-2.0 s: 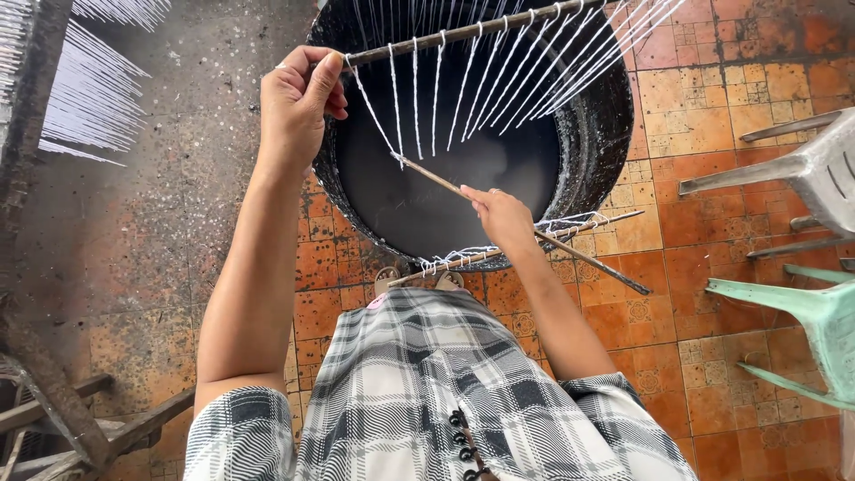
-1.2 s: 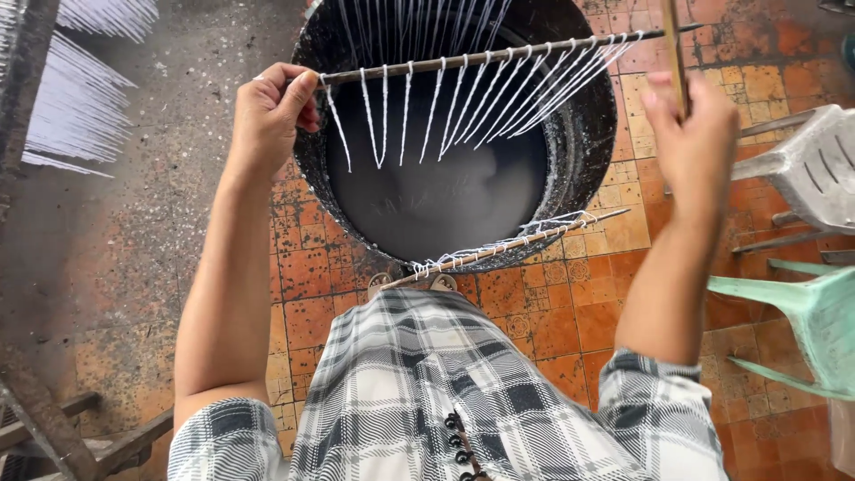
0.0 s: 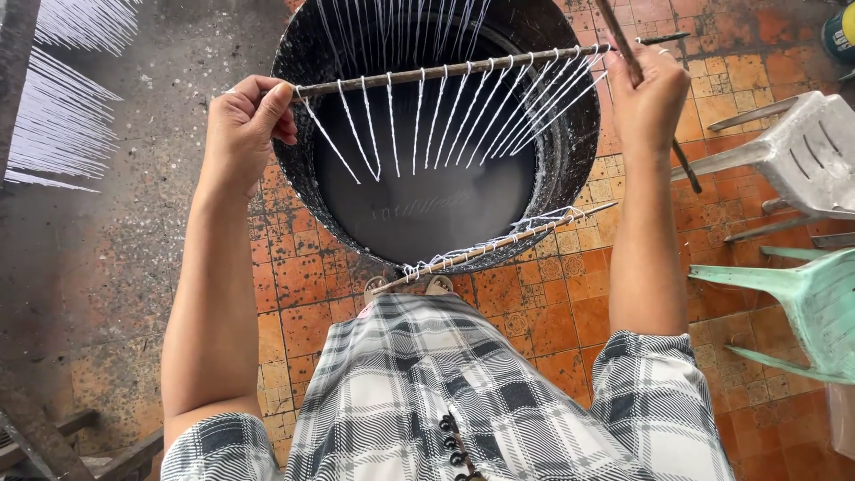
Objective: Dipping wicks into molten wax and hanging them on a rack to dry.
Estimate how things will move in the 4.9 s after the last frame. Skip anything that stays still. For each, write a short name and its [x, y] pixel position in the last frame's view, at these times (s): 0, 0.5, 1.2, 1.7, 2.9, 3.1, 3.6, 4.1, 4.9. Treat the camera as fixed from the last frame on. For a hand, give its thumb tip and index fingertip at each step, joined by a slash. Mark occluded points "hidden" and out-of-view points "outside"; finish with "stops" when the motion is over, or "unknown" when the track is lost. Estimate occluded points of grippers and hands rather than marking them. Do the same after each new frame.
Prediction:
wooden rod with hanging white wicks: [474, 67] [473, 68] [449, 80] [441, 90] [477, 30] [476, 17] [469, 3] [473, 11] [468, 33]
thin plain wooden stick: [639, 73] [618, 71] [600, 72] [584, 69] [558, 206] [526, 211] [499, 205] [632, 196] [683, 178]
left hand: [287, 86]/[294, 100] [287, 86]/[294, 101] [286, 91]/[291, 105] [312, 97]/[301, 107] [253, 77]/[277, 85] [250, 72]/[276, 79] [253, 62]/[277, 69] [250, 63]/[269, 72] [252, 69]/[264, 86]
right hand: [607, 54]/[611, 44] [587, 56]/[595, 75] [577, 74]/[585, 57] [563, 85]/[568, 69] [527, 207]/[547, 218] [480, 196]/[499, 211] [445, 186]/[459, 195] [559, 189]/[565, 192] [609, 145]/[617, 154]

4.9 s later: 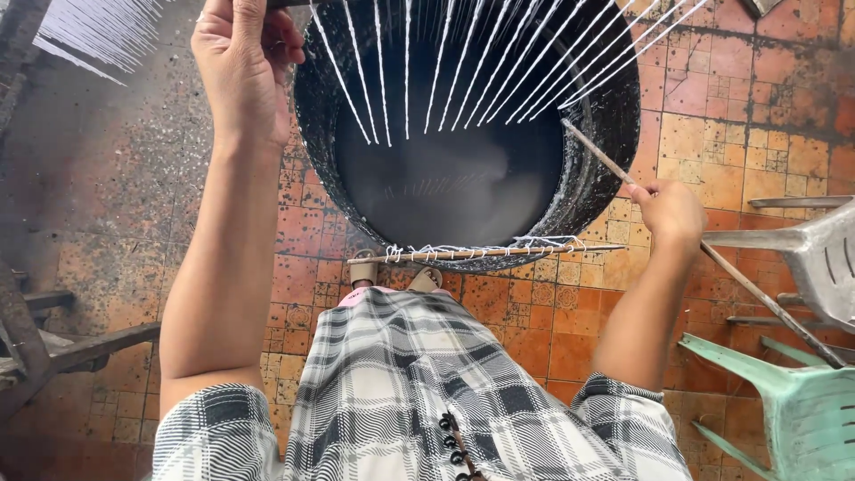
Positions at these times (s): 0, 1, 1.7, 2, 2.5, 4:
wooden rod with hanging white wicks: [501, 13] [374, 16] outside outside outside outside
thin plain wooden stick: [695, 240] [689, 207] [323, 370] [243, 343] [219, 255] hidden
left hand: outside/[265, 8] outside outside outside outside outside
right hand: [630, 184]/[636, 197] [672, 183]/[663, 194] [292, 348]/[299, 344] [206, 328]/[216, 332] [161, 247]/[184, 252] outside

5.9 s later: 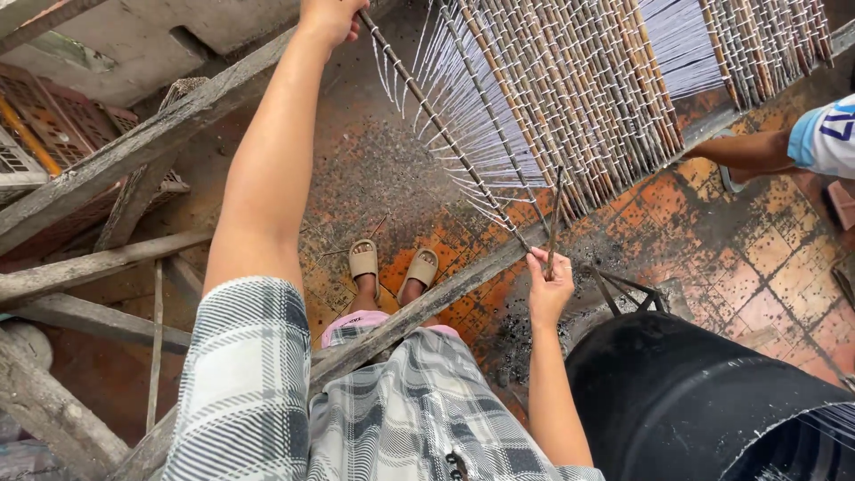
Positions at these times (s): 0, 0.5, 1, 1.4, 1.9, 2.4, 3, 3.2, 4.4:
wooden rod with hanging white wicks: [438, 127] [455, 124] [460, 127] stops
thin plain wooden stick: [550, 265] [548, 270] [549, 269] [552, 271] [576, 308] [618, 302] [644, 192] [641, 187] [642, 173]
wooden rod with hanging white wicks: [494, 120] [494, 120] [494, 120] [494, 120] [494, 120] [494, 120] [494, 120] [495, 110] [524, 113]
right hand: [532, 256]/[536, 250] [528, 260]/[535, 254] [531, 254]/[536, 250] [533, 259]/[539, 251] [558, 307]/[568, 292] [602, 302]/[610, 287] [611, 187]/[640, 149] [604, 185]/[635, 143] [608, 184]/[637, 140]

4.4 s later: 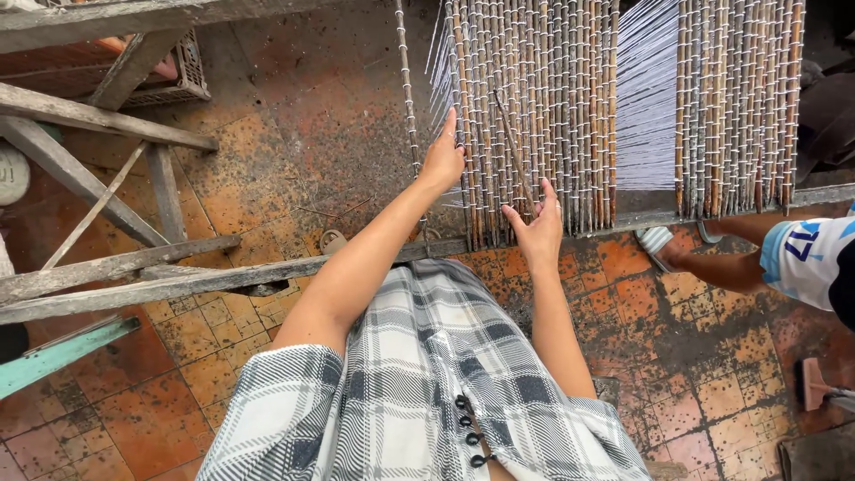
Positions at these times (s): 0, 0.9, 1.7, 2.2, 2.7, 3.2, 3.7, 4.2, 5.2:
wooden rod with hanging white wicks: [412, 118] [413, 126] [438, 120] [449, 122] [453, 122] [459, 110] stops
thin plain wooden stick: [537, 214] [517, 216] [507, 213] [506, 210] [506, 211] [503, 210] [338, 123] [322, 148] [370, 172]
left hand: [462, 154]/[453, 110] [418, 126]/[401, 92] [439, 145]/[435, 140] [447, 145]/[446, 141] [451, 145]/[450, 141] [427, 144]/[425, 139] [339, 159]/[354, 159] [290, 167]/[298, 166] [344, 180]/[351, 182]
right hand: [504, 211]/[544, 182] [503, 210]/[526, 185] [477, 217]/[519, 184] [477, 216]/[518, 183] [477, 218]/[518, 184] [485, 213]/[513, 189] [354, 112]/[370, 85] [435, 194]/[461, 172] [443, 184]/[470, 163]

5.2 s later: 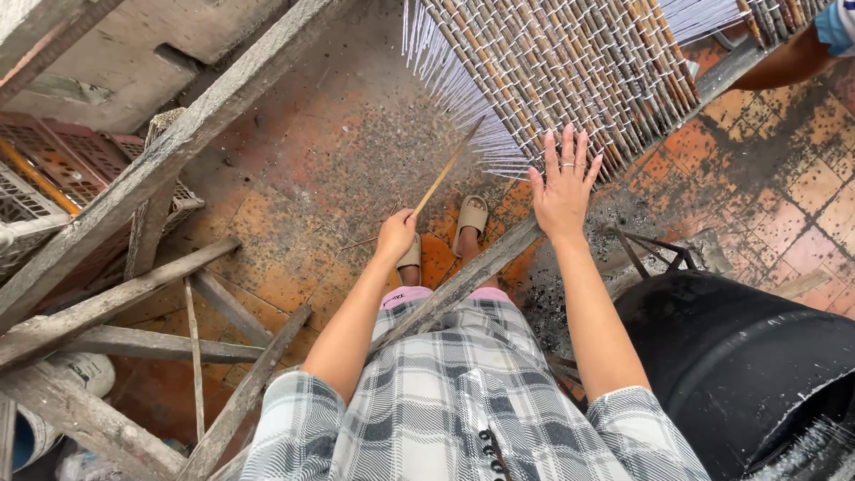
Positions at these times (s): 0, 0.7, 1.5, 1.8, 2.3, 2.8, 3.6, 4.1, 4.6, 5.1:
thin plain wooden stick: [430, 194] [423, 173] [421, 238] [432, 216] [363, 246] [425, 240] outside outside outside outside
left hand: [414, 216]/[417, 213] [420, 189]/[420, 191] [408, 248]/[408, 249] [427, 224]/[427, 224] [355, 262]/[356, 262] [401, 284]/[413, 275] outside outside outside outside
right hand: [530, 169]/[547, 133] [525, 157]/[540, 123] [526, 175]/[548, 139] [525, 168]/[545, 132] [522, 186]/[559, 147] [517, 360]/[543, 334] outside outside outside outside

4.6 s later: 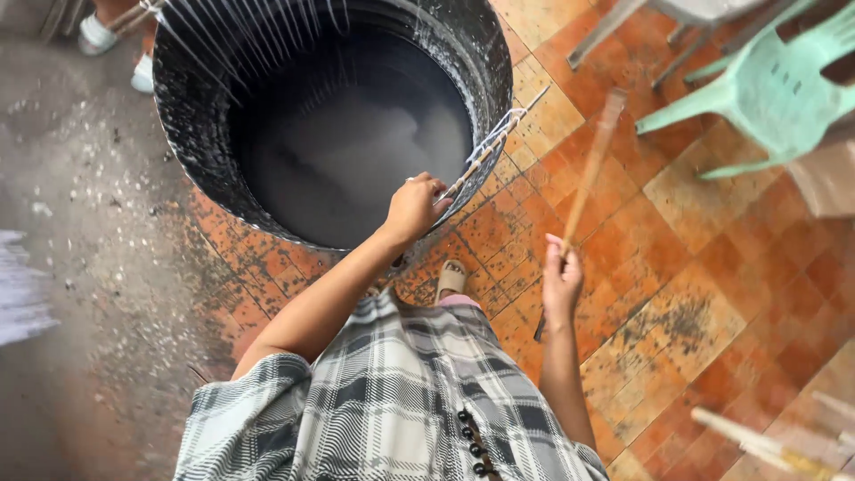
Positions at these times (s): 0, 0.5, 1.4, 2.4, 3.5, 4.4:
thin plain wooden stick: [578, 214] [535, 120] [478, 148] [463, 128] [462, 118] [481, 84]
wooden rod with tangled white wicks: [478, 160] [457, 177] [354, 98] [397, 183] [406, 183] [363, 117]
left hand: [448, 203]/[444, 195] [446, 193]/[441, 190] [337, 111]/[331, 105] [378, 186]/[377, 184] [381, 191]/[378, 187] [341, 124]/[336, 118]
right hand: [553, 248]/[550, 238] [523, 159]/[526, 143] [468, 165]/[481, 143] [467, 146]/[468, 133] [465, 142]/[464, 128] [484, 114]/[484, 85]

